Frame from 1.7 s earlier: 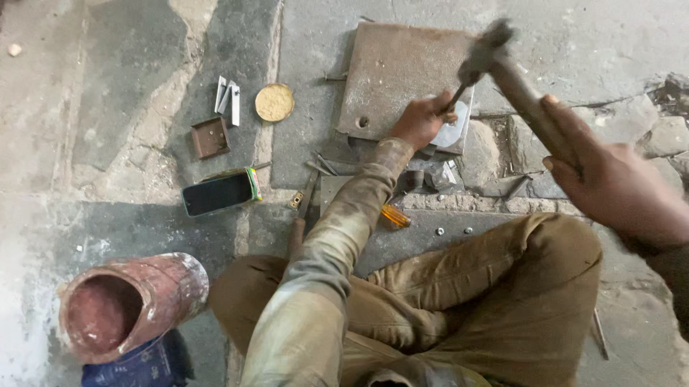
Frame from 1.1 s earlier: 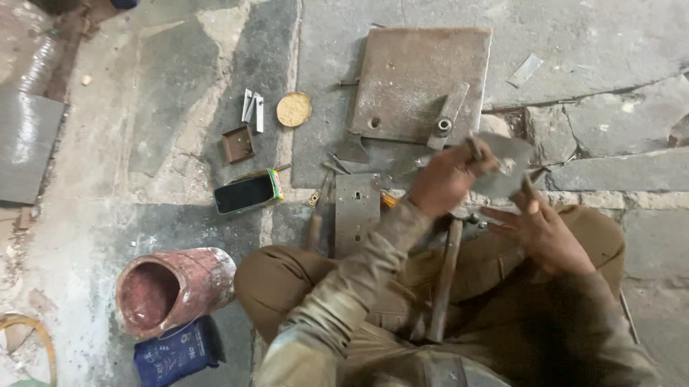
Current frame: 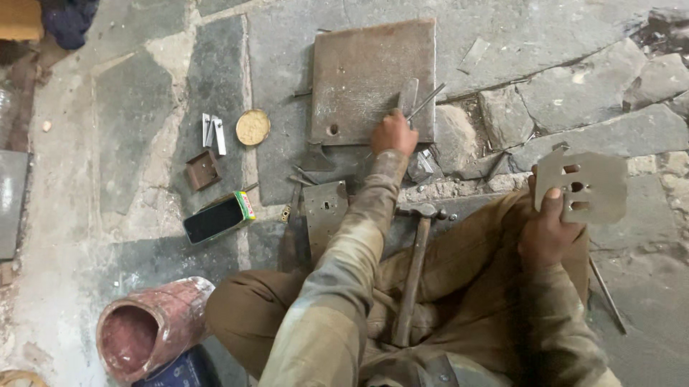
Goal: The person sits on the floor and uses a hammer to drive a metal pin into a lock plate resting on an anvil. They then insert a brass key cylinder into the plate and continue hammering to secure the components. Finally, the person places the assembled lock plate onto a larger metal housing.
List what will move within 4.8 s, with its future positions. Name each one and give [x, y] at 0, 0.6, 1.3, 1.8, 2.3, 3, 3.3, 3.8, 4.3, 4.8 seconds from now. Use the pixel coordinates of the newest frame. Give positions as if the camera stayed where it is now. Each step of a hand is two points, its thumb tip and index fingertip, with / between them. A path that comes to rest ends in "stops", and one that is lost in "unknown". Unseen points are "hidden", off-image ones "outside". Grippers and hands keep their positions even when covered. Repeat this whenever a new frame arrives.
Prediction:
ball-peen hammer with wooden handle: [415, 269] [415, 269] [415, 269] [415, 269] [415, 269] [429, 253] [469, 232] [454, 118] [472, 116] [473, 101]
silver lock plate with cut-outs: [579, 186] [539, 140] [412, 123] [406, 111] [413, 107] stops
long thin steel punch: [422, 106] [429, 143] [436, 182] stops
rectangular steel bar: [406, 105] [475, 113] [476, 107] stops
thick steel nut: [437, 119] [471, 120] stops
short steel chisel: hidden hidden hidden [511, 150] [483, 150] [418, 108] [422, 106] [427, 109] [411, 96] [419, 97]
left hand: [412, 126]/[397, 116] [466, 125]/[436, 109] [398, 126]/[402, 127] [395, 119]/[382, 130] [489, 155]/[486, 136] [424, 107]/[422, 105] [429, 111]/[426, 103] [430, 112]/[427, 103] [422, 99]/[419, 95] [427, 100]/[421, 94]
right hand: [554, 190]/[568, 171] [520, 153]/[526, 134] [438, 116]/[418, 106] [509, 153]/[523, 159] [489, 139]/[495, 126] [418, 276]/[449, 236] [459, 245]/[467, 223] [459, 151]/[465, 106] [470, 158]/[489, 113] [473, 148]/[492, 95]

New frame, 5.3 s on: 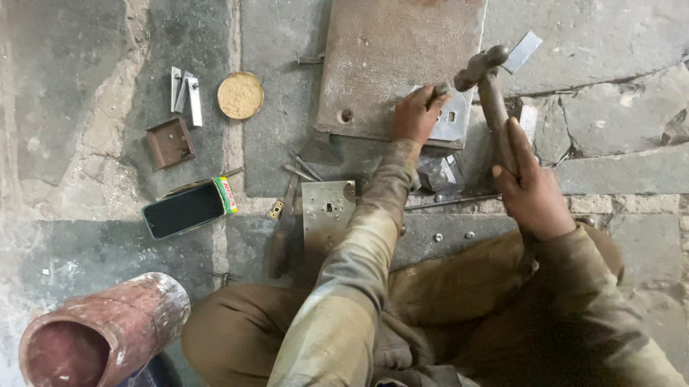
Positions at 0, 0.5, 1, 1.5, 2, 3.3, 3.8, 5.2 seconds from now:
ball-peen hammer with wooden handle: [501, 129] [502, 128] [516, 125] [502, 120] [571, 143] [508, 98] [494, 97] [445, 270]
silver lock plate with cut-outs: [442, 115] [442, 115] [442, 103] [454, 77] [454, 74] [453, 63] [451, 69] [425, 140]
left hand: [450, 99]/[441, 90] [448, 95]/[440, 97] [436, 134]/[432, 72] [464, 110]/[443, 48] [459, 107]/[442, 47] [465, 100]/[437, 42] [463, 100]/[436, 44] [401, 137]/[397, 124]
right hand: [498, 173]/[516, 120] [492, 168]/[521, 124] [504, 166]/[534, 122] [493, 163]/[517, 118] [560, 121]/[629, 79] [500, 141]/[523, 99] [492, 146]/[512, 105] [521, 132]/[547, 127]

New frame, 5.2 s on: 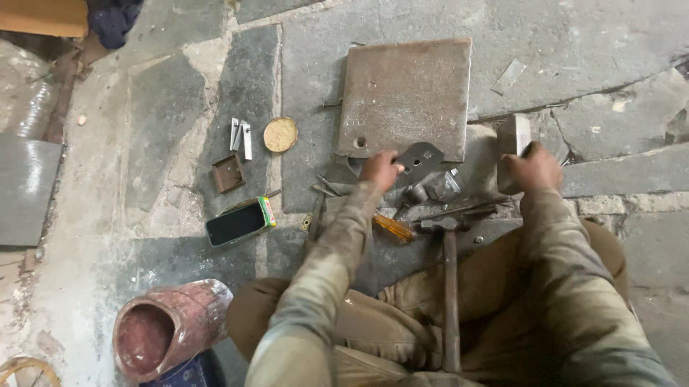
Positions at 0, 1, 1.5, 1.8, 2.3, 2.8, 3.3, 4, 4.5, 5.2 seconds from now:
ball-peen hammer with wooden handle: [450, 282] [467, 266] [493, 141] [471, 139] [463, 136] [475, 133] [469, 139] [461, 125] [474, 139] [518, 127]
silver lock plate with cut-outs: [417, 162] [446, 125] [444, 128] [442, 131] [438, 126] [434, 119] [432, 118] [431, 121] [430, 119] [461, 190]
rectangular steel bar: [515, 151] [401, 134] stops
left hand: [401, 165]/[398, 155] [427, 126]/[410, 111] [432, 134]/[422, 135] [433, 134]/[421, 138] [428, 130]/[420, 132] [424, 122]/[414, 132] [422, 123]/[414, 133] [418, 124]/[414, 126] [419, 126]/[410, 133] [453, 196]/[446, 193]
right hand: [505, 156]/[531, 151] [461, 283]/[466, 252] [495, 187]/[510, 143] [480, 174]/[483, 134] [478, 174]/[476, 135] [489, 174]/[490, 136] [488, 173]/[484, 136] [478, 162]/[474, 125] [486, 170]/[481, 135] [528, 154]/[529, 130]

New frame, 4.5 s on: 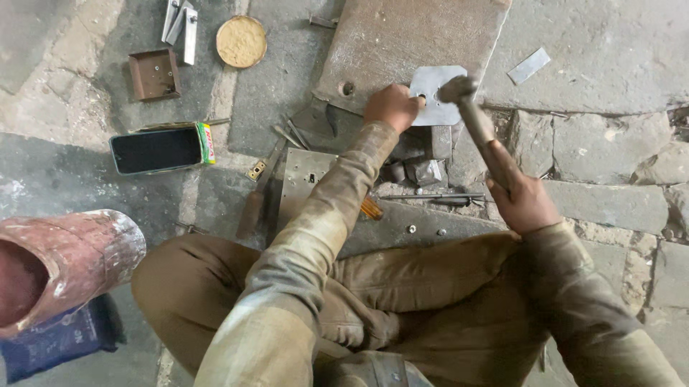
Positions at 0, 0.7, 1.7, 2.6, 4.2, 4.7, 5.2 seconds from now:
ball-peen hammer with wooden handle: [484, 138] [533, 130] [553, 173] stops
silver lock plate with cut-outs: [437, 96] [457, 197] [426, 248] [452, 267] hidden hidden hidden
small brass key cylinder: [256, 169] [256, 169] [273, 154] [435, 273] hidden hidden hidden
left hand: [423, 101]/[408, 106] [445, 202]/[438, 195] [270, 152]/[262, 144] [391, 233]/[392, 216] [223, 44]/[220, 40] [204, 49]/[201, 45] [215, 56]/[214, 50]
right hand: [487, 179]/[496, 138] [534, 170]/[547, 144] [450, 252]/[442, 233] [474, 273]/[469, 255] unknown

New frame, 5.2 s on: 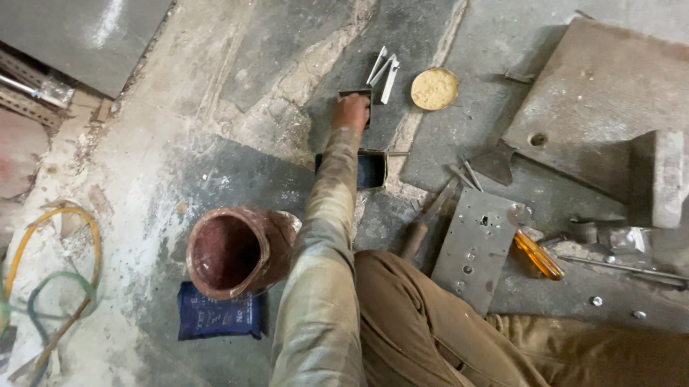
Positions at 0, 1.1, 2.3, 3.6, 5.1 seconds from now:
left hand: [366, 111]/[365, 107] outside outside outside outside
right hand: [657, 334]/[664, 323] outside outside outside outside

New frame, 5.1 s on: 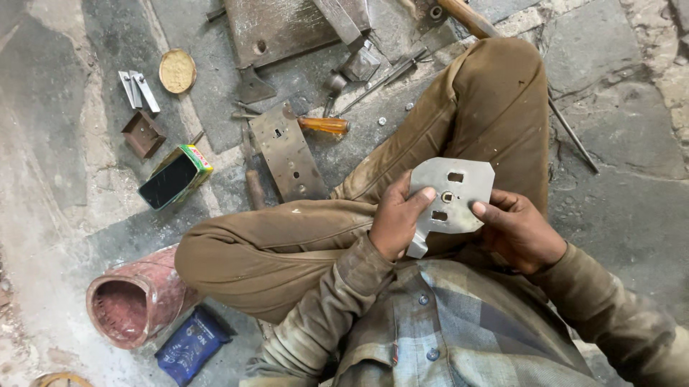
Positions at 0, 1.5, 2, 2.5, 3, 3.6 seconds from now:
silver lock plate with cut-outs: [448, 197] [450, 210] [444, 208] [447, 214] [443, 219] [443, 228]
small brass key cylinder: [447, 197] [447, 210] [442, 209] [445, 214] [440, 220] [440, 228]
left hand: [432, 191]/[439, 175] [428, 203]/[435, 181] [425, 201]/[430, 181] [427, 207]/[433, 187] [425, 211]/[431, 195] [423, 220]/[428, 203]
right hand: [479, 204]/[461, 201] [469, 211]/[457, 197] [464, 211]/[445, 201] [466, 211]/[444, 209] [459, 213]/[439, 204] [466, 231]/[452, 226]

